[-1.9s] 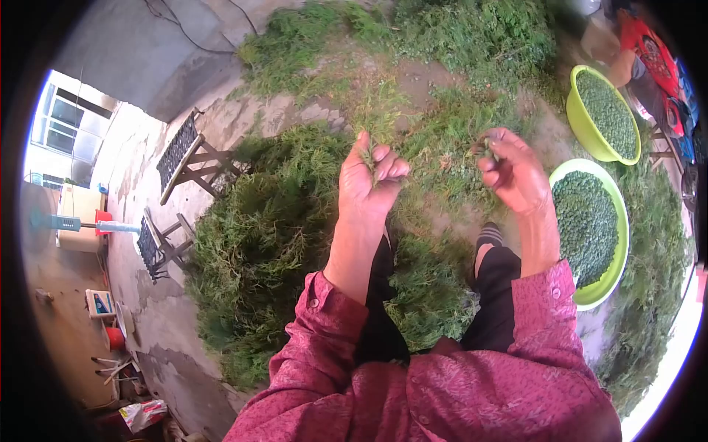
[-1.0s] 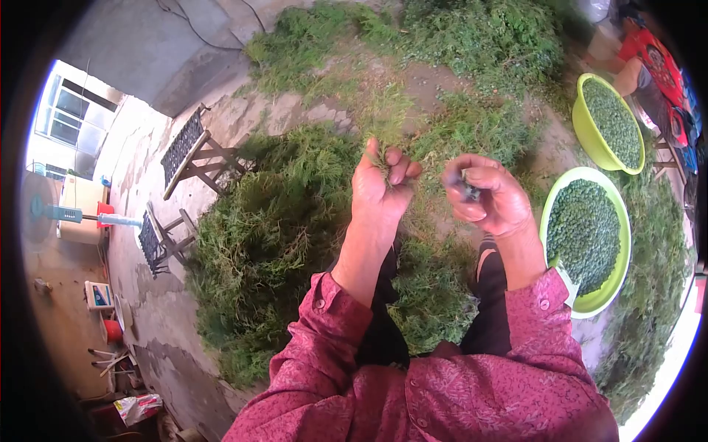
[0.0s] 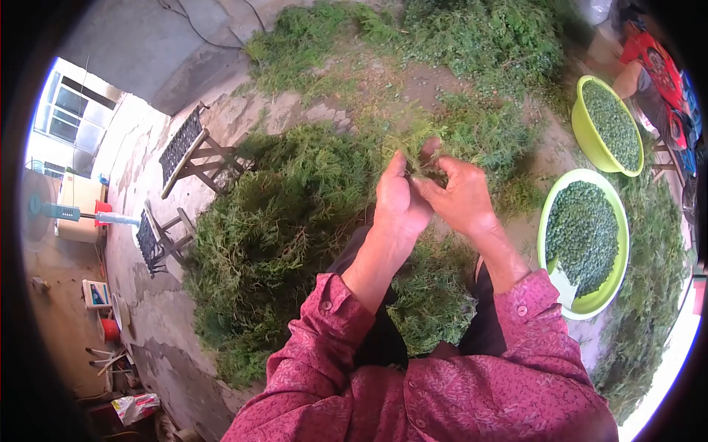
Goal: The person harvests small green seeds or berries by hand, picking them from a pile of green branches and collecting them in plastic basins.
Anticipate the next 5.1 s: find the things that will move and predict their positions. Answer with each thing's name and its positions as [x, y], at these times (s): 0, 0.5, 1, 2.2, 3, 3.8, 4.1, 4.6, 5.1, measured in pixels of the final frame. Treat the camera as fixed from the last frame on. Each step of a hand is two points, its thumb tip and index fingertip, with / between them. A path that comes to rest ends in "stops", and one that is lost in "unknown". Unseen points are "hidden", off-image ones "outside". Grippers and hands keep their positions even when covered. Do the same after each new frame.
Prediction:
green cypress sprig: [407, 141] [411, 147] [413, 144] [437, 164] [445, 164] [420, 153] [432, 162] [368, 159] [319, 219]
handful of green seeds: [458, 188] [451, 187] hidden [475, 192] hidden hidden [473, 201] hidden hidden
left hand: [401, 152]/[425, 140] [409, 153]/[420, 155] [401, 151]/[425, 147] [445, 172]/[442, 165] [437, 173]/[443, 171] [432, 163]/[433, 155] [443, 174]/[444, 170] [372, 173]/[363, 158] [325, 225]/[313, 212]
right hand: [418, 180]/[430, 172] [438, 163]/[438, 182] [431, 165]/[438, 177] [460, 164]/[465, 178] [481, 159]/[473, 166] [450, 170]/[450, 183] [456, 180]/[457, 190] [565, 177]/[563, 176] [475, 240]/[478, 231]

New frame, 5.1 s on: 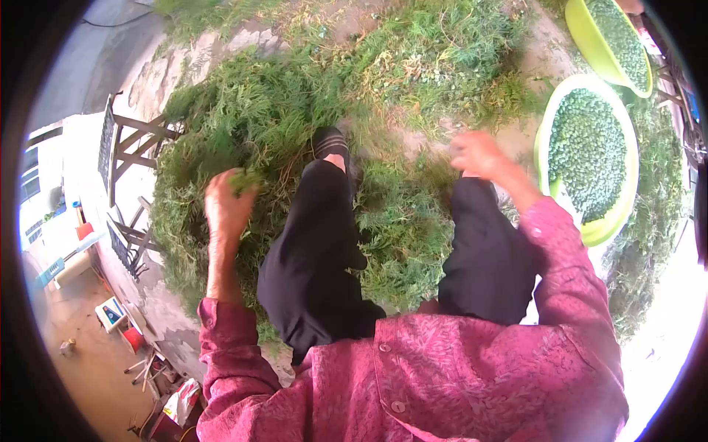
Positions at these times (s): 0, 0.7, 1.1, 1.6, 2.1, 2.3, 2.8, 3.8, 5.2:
left hand: [252, 187]/[236, 173] [373, 182]/[378, 172] [380, 190]/[382, 178] [377, 179]/[378, 167] [370, 118]/[366, 108] [328, 93]/[330, 90] [330, 101]/[322, 96] [401, 145]/[401, 120] [337, 72]/[335, 70]
right hand: [457, 165]/[459, 151] [424, 170]/[421, 169] [412, 204]/[415, 205] [422, 200]/[419, 201] [429, 182]/[415, 178] [425, 173]/[411, 172] [406, 162]/[395, 168] [388, 137]/[391, 147] [402, 130]/[404, 140]

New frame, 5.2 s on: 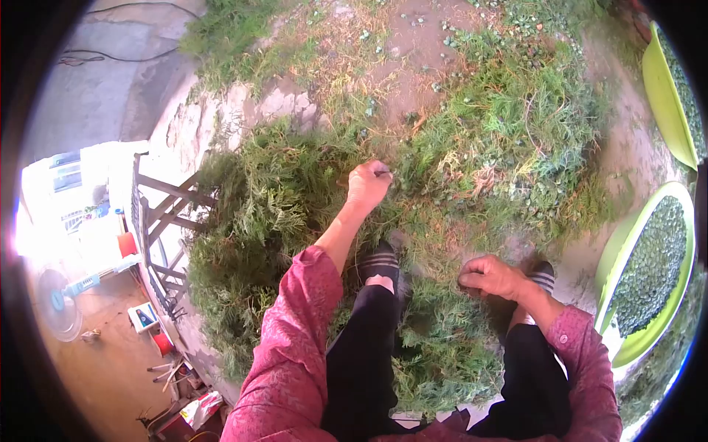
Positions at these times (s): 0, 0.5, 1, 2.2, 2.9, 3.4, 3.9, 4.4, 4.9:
small twig with green seed cluster: [382, 173] [458, 232] [470, 257] [474, 270] [475, 279] [481, 261] [474, 281] [483, 289] [514, 319]
left hand: [389, 176]/[386, 171] [451, 236]/[452, 226] [456, 249]/[455, 244] [465, 261]/[461, 268] [466, 277]/[463, 282] [466, 272]/[464, 280] [464, 278]/[460, 288] [449, 294]/[442, 302] [466, 333]/[455, 337]
right hand: [461, 281]/[461, 287] [468, 233]/[458, 229] [474, 244]/[465, 246] [482, 248]/[463, 258] [465, 257]/[465, 265] [487, 246]/[476, 254] [472, 279]/[468, 283] [479, 272]/[472, 276] [501, 332]/[497, 326]

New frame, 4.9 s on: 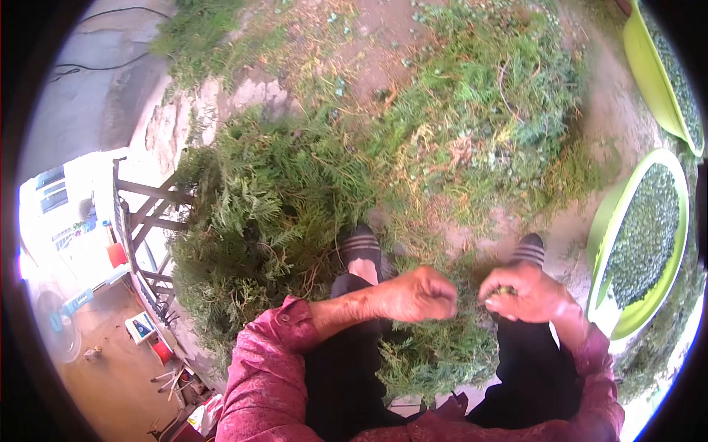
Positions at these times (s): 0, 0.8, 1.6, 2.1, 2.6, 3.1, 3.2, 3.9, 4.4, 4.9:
left hand: [452, 310]/[441, 315] [350, 94]/[348, 85] [421, 162]/[422, 147] [451, 227]/[451, 204] [403, 236]/[396, 232] [333, 117]/[331, 111] [332, 116]/[331, 114] [307, 86]/[308, 83] [344, 81]/[335, 78] [353, 98]/[350, 89]
right hand: [490, 307]/[485, 301] [612, 217]/[614, 200] [529, 185]/[513, 184] [457, 218]/[451, 224] [473, 240]/[465, 235] [466, 249]/[451, 238] [468, 247]/[455, 239] [469, 249]/[460, 243] [480, 242]/[472, 237] [486, 213]/[471, 212]

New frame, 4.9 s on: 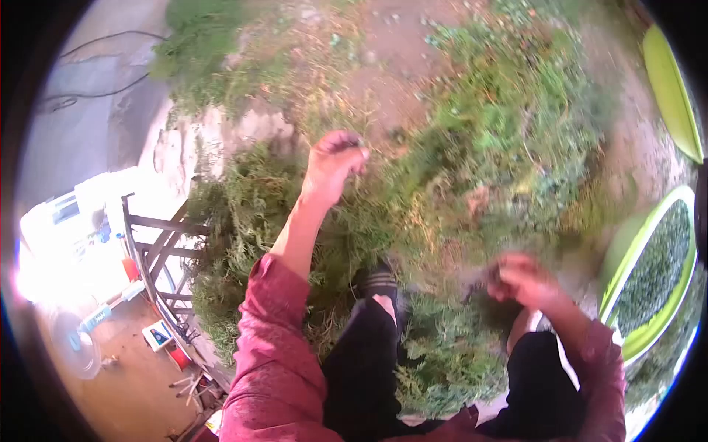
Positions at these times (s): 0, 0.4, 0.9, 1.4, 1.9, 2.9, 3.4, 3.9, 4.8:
handful of green seeds: hidden [468, 289] [473, 316] [485, 329] [489, 341] [486, 325] [512, 313] hidden hidden
left hand: [364, 153]/[360, 141] [471, 306]/[485, 271] [466, 334]/[465, 307] [465, 336]/[464, 331] [477, 337]/[481, 325] [473, 328]/[472, 326] [467, 328]/[464, 328] [435, 341]/[435, 333] [436, 340]/[439, 333]
right hand: [498, 274]/[484, 269] [494, 263]/[467, 270] [500, 289]/[460, 299] [519, 304]/[471, 311] [514, 315]/[471, 319] [497, 323]/[486, 314] [519, 310]/[513, 304] [526, 278]/[532, 273] [524, 264]/[531, 260]

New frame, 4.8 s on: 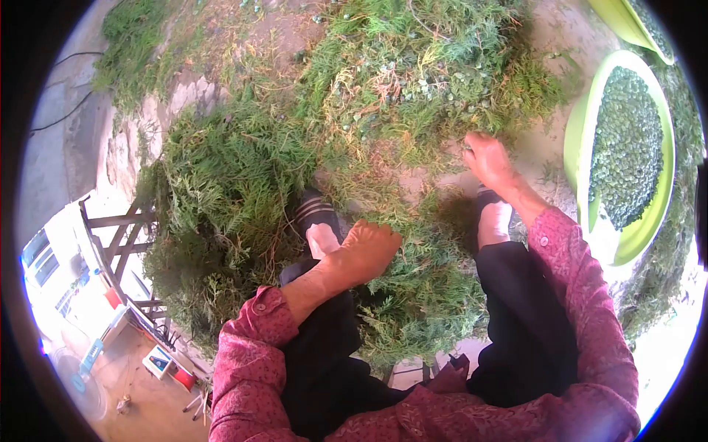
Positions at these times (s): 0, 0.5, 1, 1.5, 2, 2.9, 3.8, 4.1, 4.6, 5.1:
left hand: [386, 256]/[387, 245] [389, 257]/[390, 246] [473, 233]/[465, 196] [438, 250]/[432, 248] [417, 256]/[420, 251] [412, 252]/[409, 243] [412, 255]/[412, 248] [391, 234]/[389, 227] [314, 167]/[303, 130] [277, 191]/[276, 189]
right hand: [467, 151]/[473, 145] [581, 157]/[580, 148] [492, 196]/[488, 194] [614, 161]/[619, 145] [498, 150]/[500, 143] [511, 153]/[515, 139] [449, 137]/[452, 133] [452, 159]/[455, 158] [433, 187]/[432, 192] [432, 198]/[435, 205]

